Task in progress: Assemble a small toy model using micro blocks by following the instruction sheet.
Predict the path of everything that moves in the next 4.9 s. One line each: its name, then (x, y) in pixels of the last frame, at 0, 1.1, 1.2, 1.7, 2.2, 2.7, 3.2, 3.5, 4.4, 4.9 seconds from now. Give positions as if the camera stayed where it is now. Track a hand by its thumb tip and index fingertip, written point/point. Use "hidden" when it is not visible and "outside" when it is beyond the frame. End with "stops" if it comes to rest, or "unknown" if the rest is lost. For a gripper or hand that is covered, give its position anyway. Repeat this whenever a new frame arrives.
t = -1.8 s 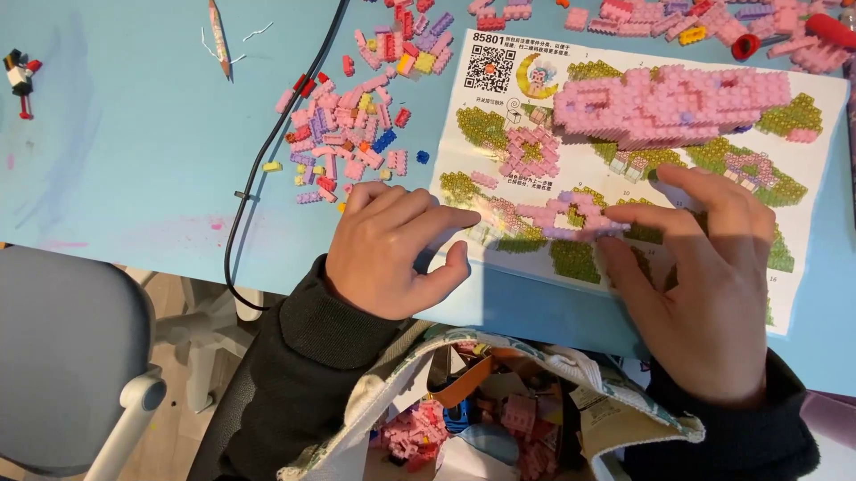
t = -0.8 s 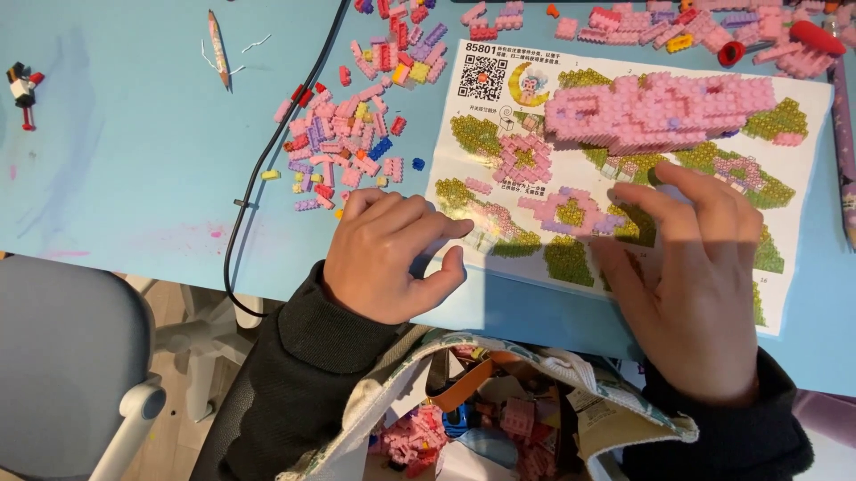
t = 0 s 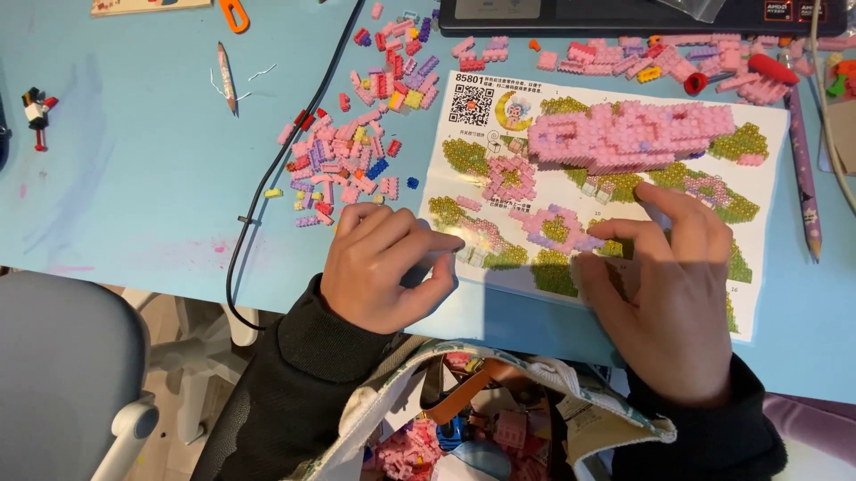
small pink ring-shaped block assembly: (510, 179) (449, 137) (440, 133) (465, 145) (468, 164) (480, 169) (483, 166) (472, 162) stops
flat pink and purple block assembly: (555, 230) (573, 218) (573, 216) (565, 217) (563, 215) (554, 200) (552, 192) (544, 185) stops
left hand: (444, 247)/(457, 247) (433, 147)/(450, 149) (421, 140)/(433, 120) (453, 154)/(460, 131) (451, 178)/(473, 169) (461, 184)/(476, 168) (471, 182)/(481, 167) (425, 179)/(443, 168) (454, 259)/(460, 247) (459, 252)/(462, 239)
right hand: (581, 261)/(599, 237) (605, 247)/(619, 234) (605, 247)/(620, 236) (599, 250)/(608, 233) (595, 250)/(604, 228) (610, 214)/(601, 203) (602, 205)/(596, 186) (609, 206)/(593, 197) (551, 260)/(523, 253) (561, 262)/(532, 253)

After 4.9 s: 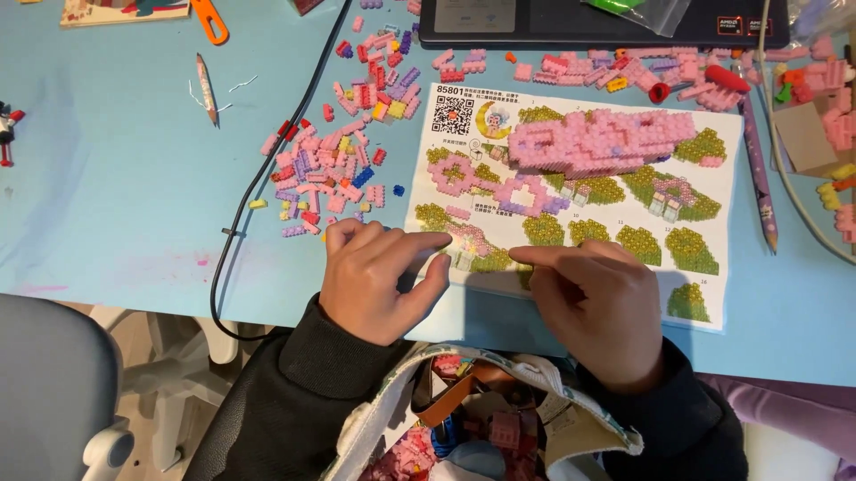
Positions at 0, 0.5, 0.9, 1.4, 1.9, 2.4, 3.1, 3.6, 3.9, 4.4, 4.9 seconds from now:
long thin pink brick: (457, 212) (457, 212) (457, 212) (457, 212) (457, 212) (457, 212) (457, 212) (457, 212) (461, 213) (465, 215) (478, 228)
left hand: (446, 254)/(449, 241) (444, 251)/(447, 241) (445, 245)/(445, 230) (459, 253)/(470, 235) (468, 253)/(461, 235) (473, 262)/(474, 241) (476, 260)/(473, 251) (486, 285)/(496, 274) (472, 246)/(471, 213) (455, 231)/(458, 199) (473, 233)/(469, 218)
right hand: (544, 260)/(516, 253) (550, 265)/(521, 258) (536, 285)/(507, 279) (568, 259)/(545, 252) (566, 248)/(539, 238) (566, 246)/(536, 237) (554, 257)/(529, 245) (501, 294)/(490, 276) (555, 246)/(551, 234) (544, 252)/(544, 232) (537, 254)/(534, 236)

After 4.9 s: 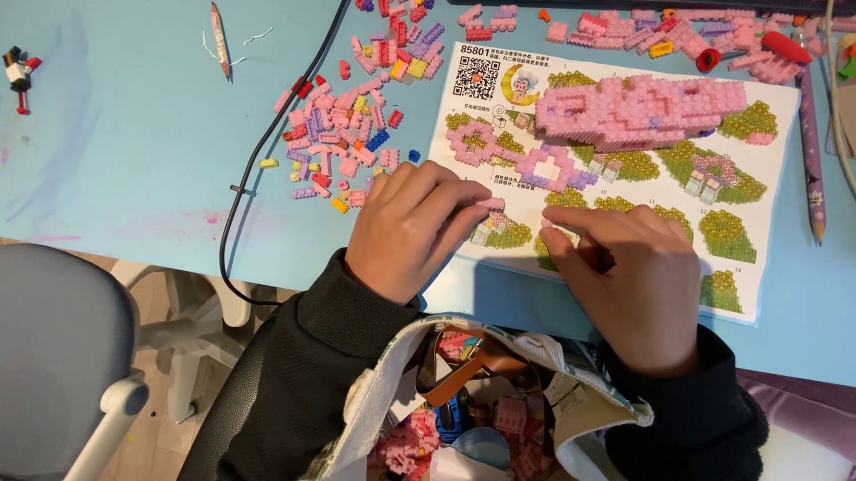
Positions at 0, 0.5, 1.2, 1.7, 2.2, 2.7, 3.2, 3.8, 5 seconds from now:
long thin pink brick: (491, 203) (487, 202) (461, 186) (464, 190) (464, 192) (459, 198) stops
tiny pink brick: hidden (511, 227) (540, 223) stops
left hand: (485, 208)/(483, 193) (505, 233)/(500, 219) (451, 191)/(454, 178) (451, 192)/(459, 177) (453, 193)/(461, 178) (409, 172)/(417, 157) (289, 176)/(301, 146) (385, 188)/(379, 145) (389, 155)/(409, 121)
right hand: (550, 234)/(549, 216) (527, 245)/(526, 210) (567, 228)/(555, 217) (565, 228)/(558, 215) (564, 231)/(556, 215) (558, 228)/(553, 211) (558, 232)/(553, 218) (567, 235)/(563, 219) (552, 236)/(546, 222)

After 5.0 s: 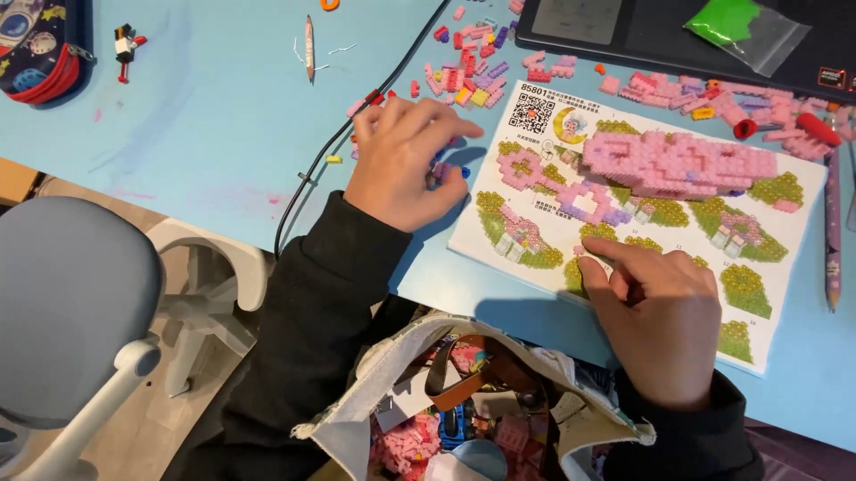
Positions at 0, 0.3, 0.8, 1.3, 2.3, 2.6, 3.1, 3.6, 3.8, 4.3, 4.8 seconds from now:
tiny pink brick: (579, 250) (579, 250) (579, 250) (579, 250) (579, 246) (582, 244) (587, 233) (601, 194) stops
left hand: (451, 165)/(475, 139) (441, 116)/(447, 101) (447, 93)/(443, 96) (556, 249)/(539, 241) (570, 242)/(568, 239) (563, 242)/(571, 233) (579, 227)/(574, 225) (588, 193)/(588, 185) (591, 191)/(589, 184) (587, 197)/(586, 191) (586, 199)/(585, 193)
right hand: (589, 262)/(586, 248) (589, 263)/(587, 250) (588, 263)/(588, 249) (580, 259)/(580, 249) (584, 255)/(584, 247) (592, 253)/(589, 245) (588, 246)/(592, 241) (610, 200)/(613, 196) stops

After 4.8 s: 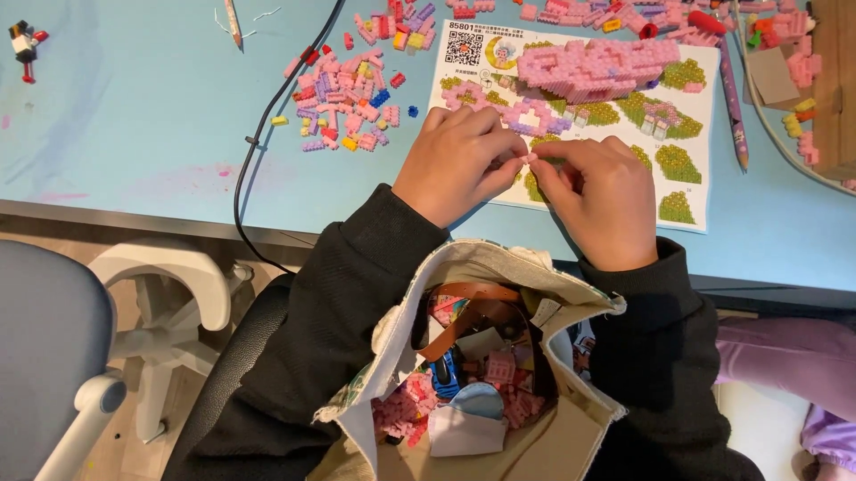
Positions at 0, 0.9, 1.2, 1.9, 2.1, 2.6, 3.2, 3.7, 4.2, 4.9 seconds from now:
tiny pink brick: (531, 158) (522, 163) (544, 162) (548, 167) (547, 168) (543, 168) stops
left hand: (519, 161)/(517, 156) (513, 163)/(512, 158) (468, 157)/(490, 141) (465, 165)/(488, 147) (465, 161)/(491, 138) (430, 157)/(435, 126) (379, 140)/(373, 112) (401, 116)/(402, 95) (345, 79)/(337, 61) (425, 10)/(421, 7)
right hand: (543, 161)/(538, 153) (540, 162)/(538, 159) (551, 168)/(553, 159) (556, 175)/(555, 160) (556, 176)/(553, 163) (550, 177)/(547, 167) (549, 176)/(547, 168) (549, 179)/(547, 167) (548, 180)/(544, 168) (547, 183)/(542, 173)

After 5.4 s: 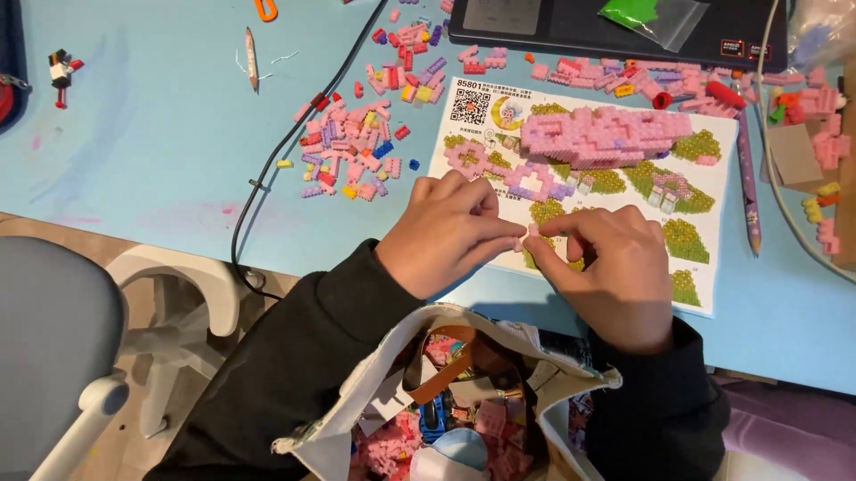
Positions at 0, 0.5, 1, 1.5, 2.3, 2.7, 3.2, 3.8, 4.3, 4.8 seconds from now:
tiny pink brick: (534, 230) (533, 234) (528, 242) (528, 243) (528, 243) (524, 243) (522, 248) (530, 248) (530, 252) (574, 228)
tiny pink brick: (519, 243) (513, 245) (519, 243) (520, 243) (520, 243) (518, 243) (519, 247) (526, 248) (526, 252) (569, 229)
left hand: (513, 244)/(525, 228) (514, 246)/(501, 228) (520, 250)/(510, 236) (521, 251)/(513, 236) (521, 251)/(513, 238) (523, 254)/(511, 239) (522, 255)/(513, 240) (535, 259)/(522, 239) (535, 262)/(516, 248) (522, 234)/(522, 235)
right hand: (530, 243)/(541, 242) (537, 245)/(534, 223) (525, 254)/(530, 243) (529, 251)/(531, 242) (527, 253)/(530, 242) (527, 251)/(534, 240) (534, 252)/(535, 240) (533, 256)/(536, 234) (545, 274)/(532, 239) (570, 230)/(579, 218)

